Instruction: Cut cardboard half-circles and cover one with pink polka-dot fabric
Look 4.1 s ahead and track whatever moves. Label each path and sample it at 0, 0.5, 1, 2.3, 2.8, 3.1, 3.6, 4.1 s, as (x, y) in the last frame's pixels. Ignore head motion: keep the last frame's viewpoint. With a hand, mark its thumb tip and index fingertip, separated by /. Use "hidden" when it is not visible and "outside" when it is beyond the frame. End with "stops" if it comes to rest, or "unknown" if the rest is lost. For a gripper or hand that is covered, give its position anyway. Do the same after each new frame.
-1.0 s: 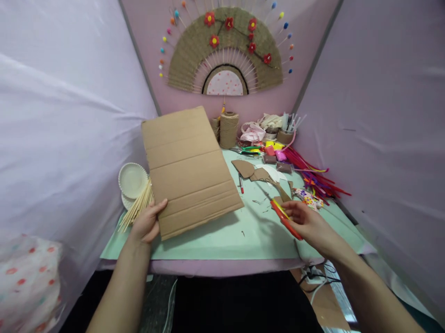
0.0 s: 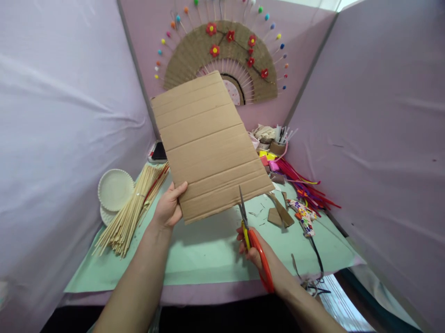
large cardboard sheet: (207, 146) (210, 148) (213, 149) (224, 158) (226, 158) (227, 157) (230, 156) (234, 162)
red and yellow scissors: (250, 236) (251, 236) (251, 238) (256, 246) (259, 250) stops
left hand: (189, 183)/(188, 173) (191, 184)/(191, 175) (192, 185)/(193, 176) (197, 188)/(199, 180) (199, 190)/(201, 179) (201, 190)/(203, 179) (203, 193)/(208, 183) (205, 194)/(209, 184)
right hand: (249, 247)/(237, 236) (253, 249)/(239, 235) (255, 251)/(240, 235) (248, 247)/(254, 261) (248, 253)/(258, 268) (253, 255)/(258, 269) (262, 260)/(253, 264) (260, 260)/(256, 270)

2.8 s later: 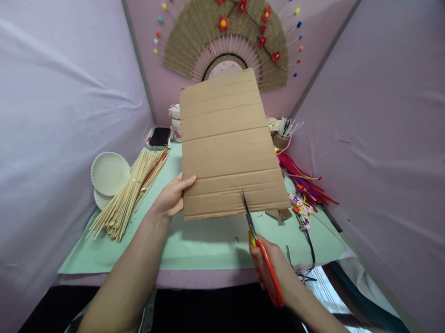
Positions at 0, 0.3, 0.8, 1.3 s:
large cardboard sheet: (229, 146) (230, 145) (233, 144) (237, 151)
left hand: (199, 178)/(201, 167) (201, 179)/(203, 167) (203, 182)/(207, 172) (205, 182)/(209, 172)
right hand: (246, 242)/(254, 258) (251, 245)/(254, 259) (261, 251)/(249, 254) (259, 250)/(252, 259)

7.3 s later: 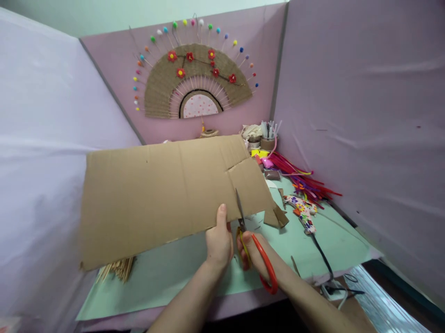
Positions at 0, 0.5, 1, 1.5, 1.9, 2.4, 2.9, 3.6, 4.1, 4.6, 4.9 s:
large cardboard sheet: (177, 194) (183, 203) (184, 209) (183, 212) (178, 220) (181, 217) (165, 178) (179, 162) (193, 173) (194, 160) (195, 153)
red and yellow scissors: (246, 236) (246, 236) (246, 241) (245, 241) (243, 242) (242, 243) (232, 259) (262, 222) (239, 220) (220, 218) (209, 222)
left hand: (219, 203)/(216, 197) (221, 212)/(223, 208) (224, 219)/(230, 225) (221, 222)/(224, 223) (223, 229)/(231, 238) (222, 230)/(235, 254) (195, 200)/(194, 199) (170, 194)/(170, 182) (174, 198)/(179, 191) (158, 233)/(183, 206) (183, 207)/(179, 201)
right hand: (246, 230)/(241, 253) (244, 228)/(240, 256) (242, 230)/(239, 260) (238, 229)/(238, 259) (234, 228)/(236, 261) (234, 228)/(236, 262) (228, 254)/(234, 279) (259, 232)/(270, 240) unknown

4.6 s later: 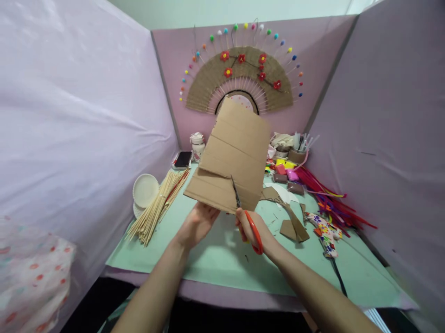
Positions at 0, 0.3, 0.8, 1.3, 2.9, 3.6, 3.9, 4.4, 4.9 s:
large cardboard sheet: (235, 153) (234, 147) (236, 149) (233, 149) (156, 98) (165, 111) (123, 152) (108, 160) (114, 131)
red and yellow scissors: (243, 212) (232, 213) (232, 209) (235, 208) (244, 229) (252, 223) (245, 230) (242, 233) (239, 233)
small cardboard piece: (210, 190) (201, 192) (201, 195) (206, 195) (208, 227) stops
left hand: (195, 207)/(214, 192) (212, 193)/(208, 187) (211, 193)/(209, 189) (217, 194)/(216, 191) (169, 153)/(165, 146) (149, 132)/(145, 130) (96, 122)/(90, 119) (86, 140)/(71, 140) (79, 122)/(62, 121)
right hand: (237, 206)/(237, 227) (226, 211)/(226, 227) (226, 205)/(231, 227) (229, 203)/(231, 227) (237, 238)/(246, 238) (245, 231)/(253, 237) (238, 236)/(245, 241) (235, 239)/(242, 244) (233, 243)/(241, 246)

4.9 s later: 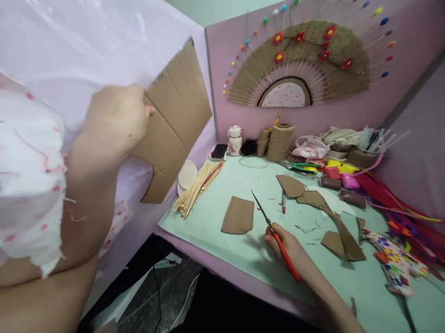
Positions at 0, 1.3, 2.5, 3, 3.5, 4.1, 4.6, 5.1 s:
large cardboard sheet: (174, 120) (181, 168) (177, 167) stops
red and yellow scissors: (271, 228) (272, 230) (278, 212) (301, 185) (290, 196) (268, 200) (270, 202) (271, 203)
small cardboard piece: (238, 216) (238, 216) (240, 209) (262, 180) (252, 176) (245, 173) stops
left hand: (153, 113)/(142, 112) (176, 145)/(176, 141) (243, 203)/(236, 194) (252, 174)/(260, 175) (262, 182)/(258, 177) (256, 178)/(251, 171) (258, 180)/(253, 175) (258, 180)/(254, 175)
right hand: (263, 235)/(271, 241) (264, 237)/(272, 243) (271, 201)/(264, 212) (275, 186)/(287, 190) (283, 188)/(277, 199) (259, 202)/(259, 209) (262, 201)/(262, 215) (266, 198)/(268, 220)

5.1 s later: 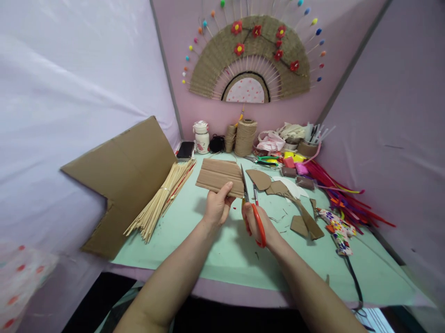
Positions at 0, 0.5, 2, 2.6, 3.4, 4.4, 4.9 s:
left hand: (233, 182)/(228, 176) (225, 177)/(222, 177) (231, 180)/(224, 179) (232, 182)/(225, 179) (235, 184)/(229, 179) (236, 187)/(231, 180) (226, 180)/(224, 174)
right hand: (245, 201)/(247, 222) (236, 207)/(242, 220) (242, 204)/(242, 221) (243, 201)/(251, 224) (244, 199)/(252, 222) (245, 200)/(255, 222) (242, 203)/(251, 220)

